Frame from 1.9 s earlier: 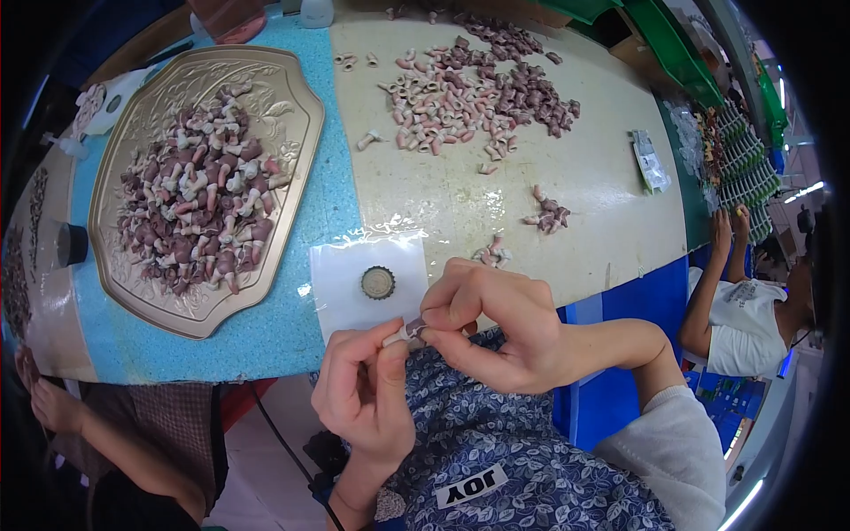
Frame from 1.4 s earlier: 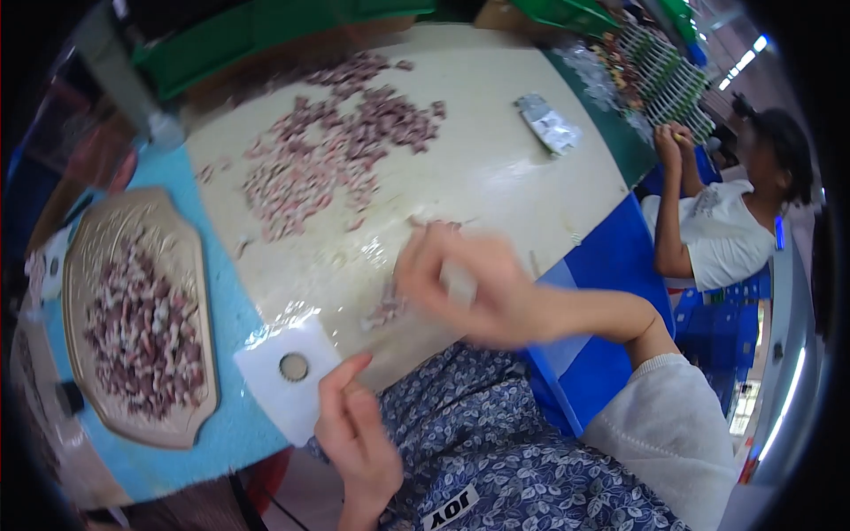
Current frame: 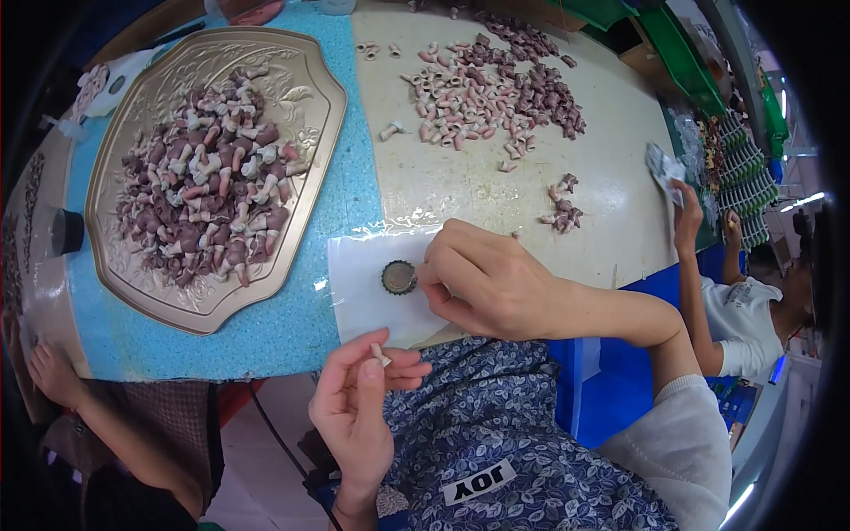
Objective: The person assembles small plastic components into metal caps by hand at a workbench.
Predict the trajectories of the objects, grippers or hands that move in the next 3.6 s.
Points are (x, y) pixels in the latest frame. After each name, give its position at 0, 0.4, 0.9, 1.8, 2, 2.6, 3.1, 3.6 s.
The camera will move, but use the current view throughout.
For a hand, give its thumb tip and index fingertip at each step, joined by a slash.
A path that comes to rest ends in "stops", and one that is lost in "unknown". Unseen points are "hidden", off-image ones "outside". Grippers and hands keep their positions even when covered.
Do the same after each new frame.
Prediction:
purple plastic toy body: (416, 276) (424, 289) (435, 310) (587, 193) (568, 192) hidden hidden hidden
pink-white plastic limb: (380, 354) (378, 350) (406, 318) (573, 193) hidden hidden hidden hidden
purple plastic toy body: hidden hidden hidden hidden hidden (588, 77) (573, 119) (574, 123)
left hand: (370, 356)/(382, 340) (375, 354)/(367, 342) (397, 332)/(384, 319) (486, 341)/(494, 325) (489, 335)/(497, 325) (302, 309)/(285, 291) (470, 140)/(444, 94) (464, 99)/(457, 89)
right hand: (437, 289)/(441, 277) (438, 289)/(433, 282) (453, 319)/(466, 301) (594, 195)/(596, 196) (578, 193)/(577, 188) (591, 75)/(586, 71) (579, 119)/(572, 107) (582, 124)/(574, 112)

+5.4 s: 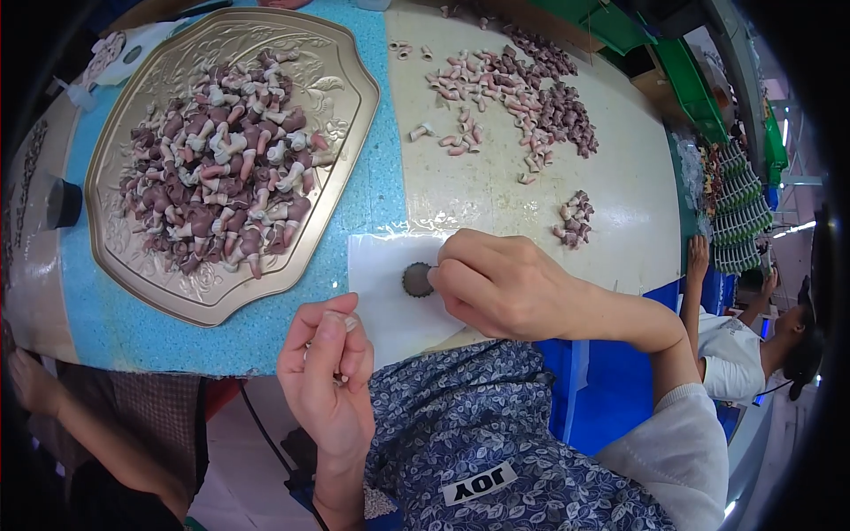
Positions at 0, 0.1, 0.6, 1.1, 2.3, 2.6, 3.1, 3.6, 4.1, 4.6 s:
small cluster of pink-white plastic limbs: (523, 263) (523, 263) (523, 263) (523, 263) (523, 263) (510, 264) (459, 204) (422, 183) stops
pink-white plastic limb: (420, 131) (420, 131) (420, 131) (420, 131) (420, 131) (420, 131) (420, 131) (396, 142) (403, 145) (403, 145)
pink-white plastic limb: (349, 323) (353, 315) (395, 320) (408, 331) hidden hidden hidden hidden hidden hidden
handful of pink-white plastic limbs: (335, 373) (317, 359) (359, 367) (382, 381) (429, 407) (419, 411) (421, 421) (378, 428) (330, 433) (311, 398)
left hand: (324, 311)/(351, 297) (329, 310)/(348, 287) (381, 322)/(399, 296) (401, 332)/(403, 306) (424, 362)/(446, 351) (411, 375)/(424, 352) (422, 385)/(427, 369) (397, 375)/(429, 356) (301, 380)/(318, 373) (268, 342)/(280, 320)
right hand: (452, 296)/(451, 281) (456, 295)/(455, 282) (455, 331)/(475, 311) (453, 330)/(475, 325) (567, 246)/(575, 228) (520, 276)/(503, 248) (447, 223)/(456, 197) (406, 137)/(399, 122) (543, 47)/(542, 42) (518, 51)/(519, 41)

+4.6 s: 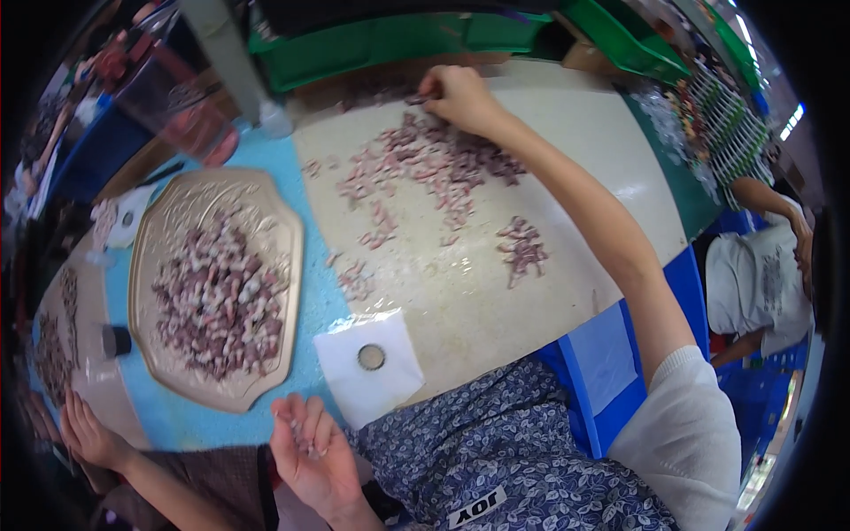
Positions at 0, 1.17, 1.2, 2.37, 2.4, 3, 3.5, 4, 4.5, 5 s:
handful of pink-white plastic limbs: (308, 447) (335, 432) (336, 432) (359, 438) (361, 439) (393, 432) (420, 426) (410, 433) (377, 445) (344, 453)
purple plastic toy body: (433, 90) (391, 347) (391, 348) (386, 395) (386, 395) (411, 395) hidden hidden hidden hidden
pink-white plastic limb: hidden (360, 397) (361, 398) (384, 402) (384, 402) (404, 404) hidden hidden hidden hidden
purple plastic toy body: hidden hidden hidden hidden hidden hidden hidden hidden (513, 169) (397, 347)
left hand: (274, 415)/(279, 400) (348, 405)/(354, 391) (350, 406)/(356, 391) (377, 405)/(377, 393) (376, 405)/(376, 392) (389, 402)/(402, 409) (417, 394)/(440, 407) (391, 402)/(422, 395) (375, 425)/(390, 399) (318, 418)/(336, 405)
right hand: (432, 100)/(431, 89) (414, 349)/(400, 349) (413, 350)/(401, 349) (401, 400)/(405, 391) (401, 399)/(407, 390) (409, 403)/(420, 386) (473, 346)/(494, 345) (515, 181)/(523, 174) (513, 183)/(519, 168) (405, 356)/(404, 341)

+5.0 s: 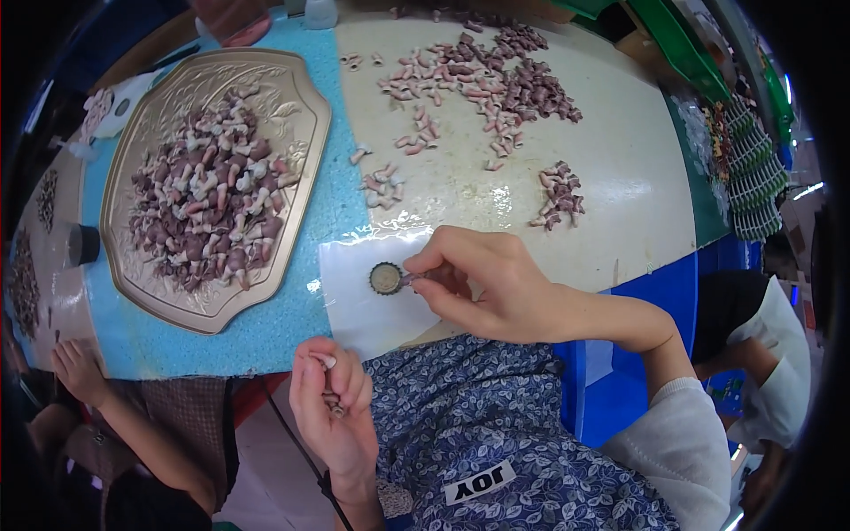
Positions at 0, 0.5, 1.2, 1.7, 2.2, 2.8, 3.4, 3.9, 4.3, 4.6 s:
handful of pink-white plastic limbs: (333, 402) (321, 369) (339, 364) (365, 378) hidden hidden (407, 385) (360, 408) (348, 400) (323, 361)
purple plastic toy body: (409, 279) (407, 280) (405, 316) (404, 326) (431, 340) (500, 275) (543, 231) stops
pink-white plastic limb: (325, 360) (345, 338) (369, 326) (384, 332) (411, 343) (433, 352) hidden hidden hidden hidden
purple plastic toy body: hidden hidden hidden hidden hidden hidden hidden (540, 107) (410, 274) (402, 278)
pink-white plastic limb: hidden hidden hidden hidden hidden hidden hidden (352, 358) (345, 360) (353, 338)
left hand: (305, 354)/(330, 339) (328, 338)/(346, 311) (348, 327)/(369, 300) (376, 335)/(386, 310) (405, 341)/(406, 359) (430, 348)/(436, 350) (393, 331)/(416, 361) (342, 361)/(358, 324) (323, 353)/(340, 338) (330, 339)/(343, 324)
right hand: (426, 287)/(428, 268) (426, 287)/(424, 283) (419, 321)/(431, 306) (419, 334)/(441, 330) (433, 342)/(457, 323) (432, 355)/(438, 341) (555, 141)/(570, 150) (545, 125)/(544, 113) (430, 279)/(439, 263) (423, 291)/(426, 277)

